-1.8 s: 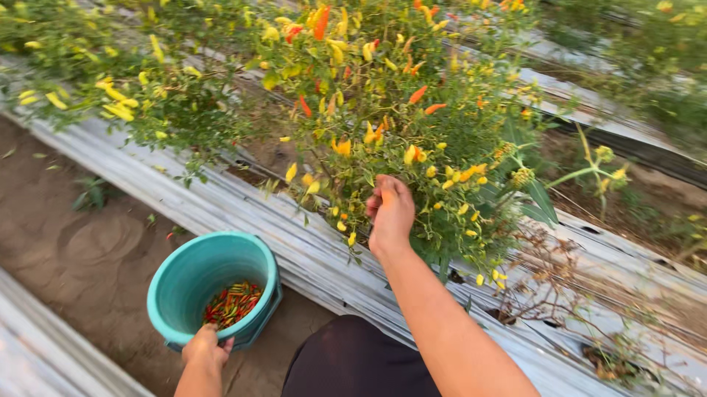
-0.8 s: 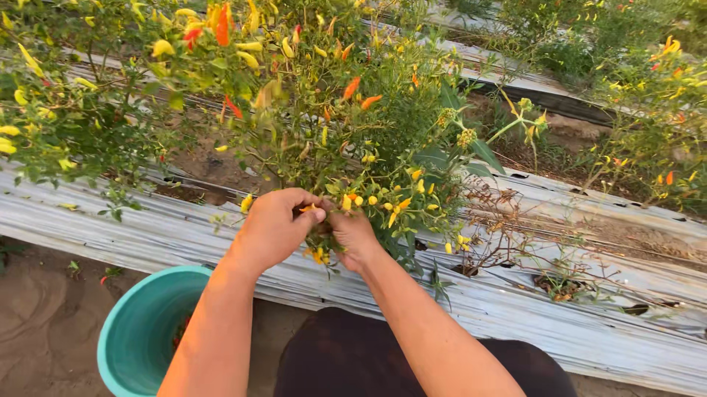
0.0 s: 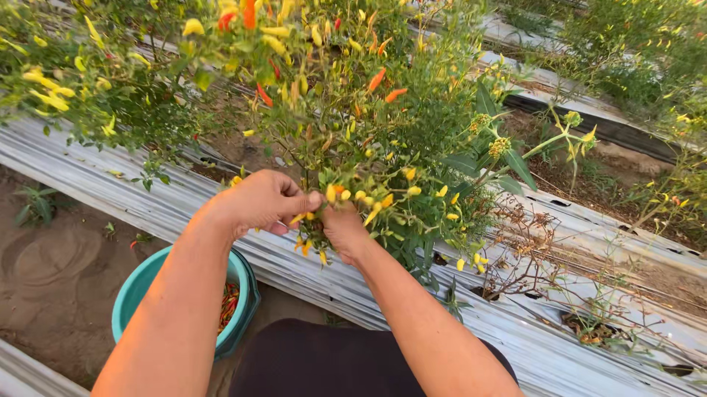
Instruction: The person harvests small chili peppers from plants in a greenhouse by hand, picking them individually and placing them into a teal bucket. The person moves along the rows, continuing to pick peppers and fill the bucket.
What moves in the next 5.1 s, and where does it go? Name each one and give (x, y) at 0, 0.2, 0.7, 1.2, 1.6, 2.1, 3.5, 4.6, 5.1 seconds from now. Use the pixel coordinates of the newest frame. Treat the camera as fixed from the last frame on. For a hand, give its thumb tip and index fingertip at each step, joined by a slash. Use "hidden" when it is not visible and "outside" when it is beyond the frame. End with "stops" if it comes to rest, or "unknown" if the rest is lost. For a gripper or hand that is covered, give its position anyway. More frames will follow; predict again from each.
left hand: (314, 202)/(300, 214) (303, 208)/(298, 215) (306, 195)/(298, 199) (301, 199)/(302, 211) (317, 202)/(303, 208) (310, 192)/(307, 207) (282, 207)/(286, 219) (306, 199)/(300, 201) (295, 218)/(290, 223)
right hand: (317, 201)/(309, 199) (318, 201)/(306, 200) (317, 190)/(310, 198) (322, 190)/(317, 203) (314, 197)/(314, 192) (318, 184)/(315, 185) (289, 188)/(287, 207) (331, 189)/(322, 210) (296, 201)/(298, 215)

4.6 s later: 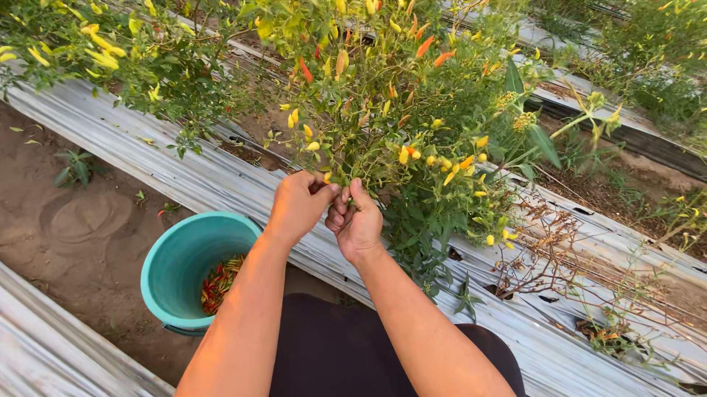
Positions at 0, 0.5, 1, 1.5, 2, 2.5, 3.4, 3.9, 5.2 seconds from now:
left hand: (335, 186)/(329, 188) (322, 203)/(317, 208) (285, 164)/(291, 162) (288, 174)/(287, 179) (286, 173)/(292, 166) (349, 174)/(359, 171) (297, 160)/(297, 170) (294, 220)/(287, 222) (279, 221)/(276, 221)
right hand: (360, 178)/(349, 198) (324, 188)/(324, 202) (320, 186)/(322, 201) (317, 182)/(315, 153) (314, 179)/(303, 169) (437, 166)/(428, 166) (349, 172)/(367, 160) (298, 197)/(323, 181) (296, 225)/(292, 226)

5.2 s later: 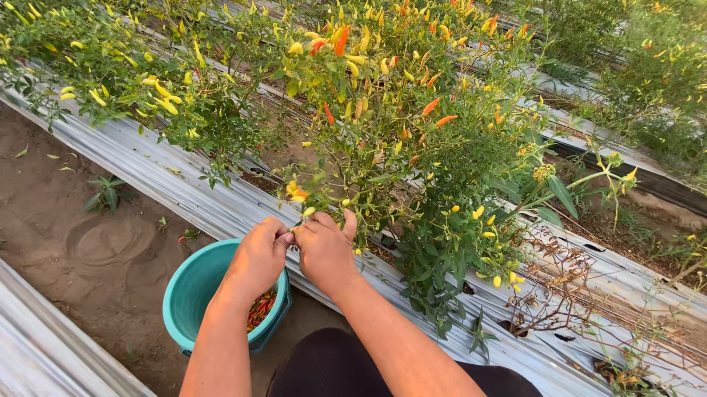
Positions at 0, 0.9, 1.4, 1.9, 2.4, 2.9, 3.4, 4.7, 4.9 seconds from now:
plump orange chili pepper: (341, 40) (341, 40) (341, 40) (341, 40) (341, 40) (341, 40) (341, 40) (214, 198) (226, 201)
left hand: (286, 236)/(284, 236) (309, 220)/(297, 215) (315, 228)/(307, 226) (293, 223)/(286, 226) (242, 243)/(238, 240) (258, 169)/(253, 159) (310, 75)/(304, 65) (255, 214)/(256, 213) (258, 222)/(251, 206)
right hand: (301, 239)/(297, 239) (303, 259)/(297, 249) (320, 226)/(313, 212) (316, 228)/(307, 228) (279, 244)/(281, 203) (327, 120)/(333, 105) (342, 110)/(343, 109) (281, 201)/(256, 185) (282, 204)/(271, 193)

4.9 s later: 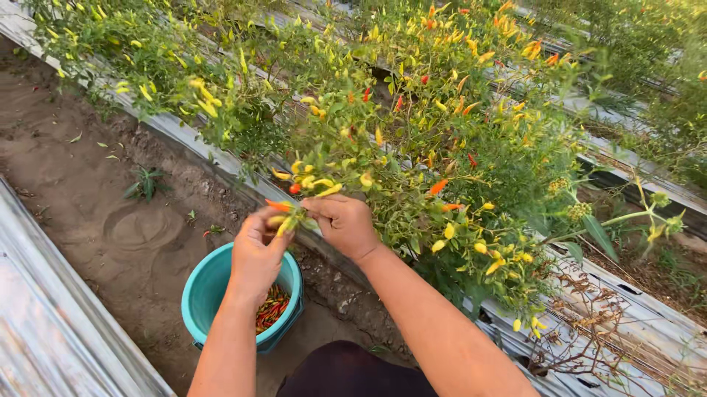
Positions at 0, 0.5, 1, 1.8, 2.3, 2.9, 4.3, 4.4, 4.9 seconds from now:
short red chili pepper: (295, 189) (295, 189) (320, 205) hidden hidden hidden hidden hidden hidden
left hand: (290, 229)/(285, 212) (312, 226)/(297, 221) (311, 184)/(315, 196) (322, 200)/(323, 201) (320, 197)/(321, 192) (291, 196)/(301, 182) (257, 228)/(252, 228) (258, 232)/(253, 231) (337, 164)/(336, 160)
right hand: (314, 212)/(304, 201) (322, 226)/(326, 227) (327, 229)/(326, 227) (331, 232)/(330, 227) (334, 234)/(333, 228) (332, 238)/(335, 234) (307, 239)/(310, 213) (310, 247)/(310, 221) (422, 194)/(429, 187)

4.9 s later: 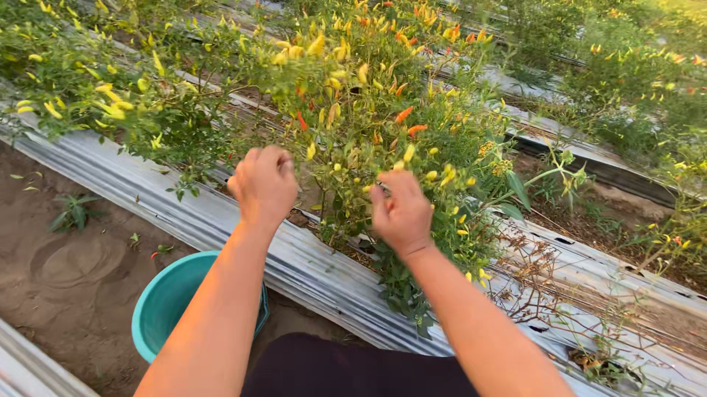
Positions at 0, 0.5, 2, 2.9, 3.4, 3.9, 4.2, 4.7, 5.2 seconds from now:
left hand: (287, 163)/(285, 160) (375, 132)/(378, 126) (319, 160)/(318, 151) (206, 244)/(200, 233) (219, 251)/(207, 241) (272, 228)/(275, 214) (275, 190)/(273, 184) (289, 156)/(291, 147) (273, 181)/(273, 178)
right hand: (375, 188)/(381, 180) (402, 129)/(403, 101) (343, 165)/(348, 169) (242, 219)/(241, 204) (239, 235)/(235, 206) (235, 220)/(228, 193) (294, 154)/(290, 140) (314, 151)/(304, 145) (302, 184)/(299, 182)

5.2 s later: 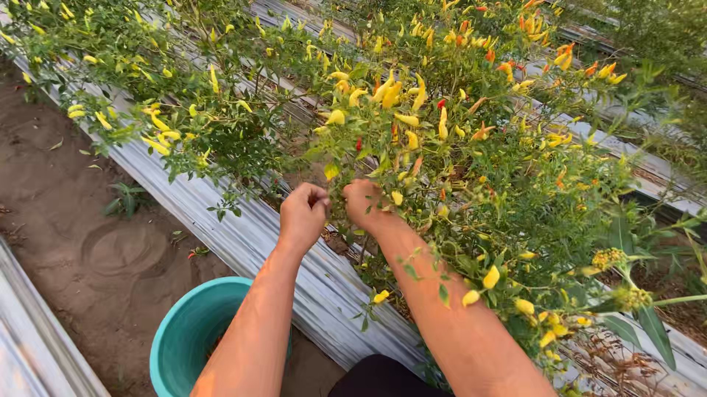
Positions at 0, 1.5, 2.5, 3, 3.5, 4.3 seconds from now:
left hand: (325, 200)/(325, 197) (308, 186)/(307, 182) (282, 174)/(285, 170) (298, 176)/(294, 168) (298, 219)/(292, 208) (275, 216)/(268, 211)
right hand: (354, 203)/(351, 201) (356, 215)/(364, 211) (327, 240)/(323, 223) (327, 244)/(323, 220) (309, 202)/(300, 182) (301, 217)/(307, 214)

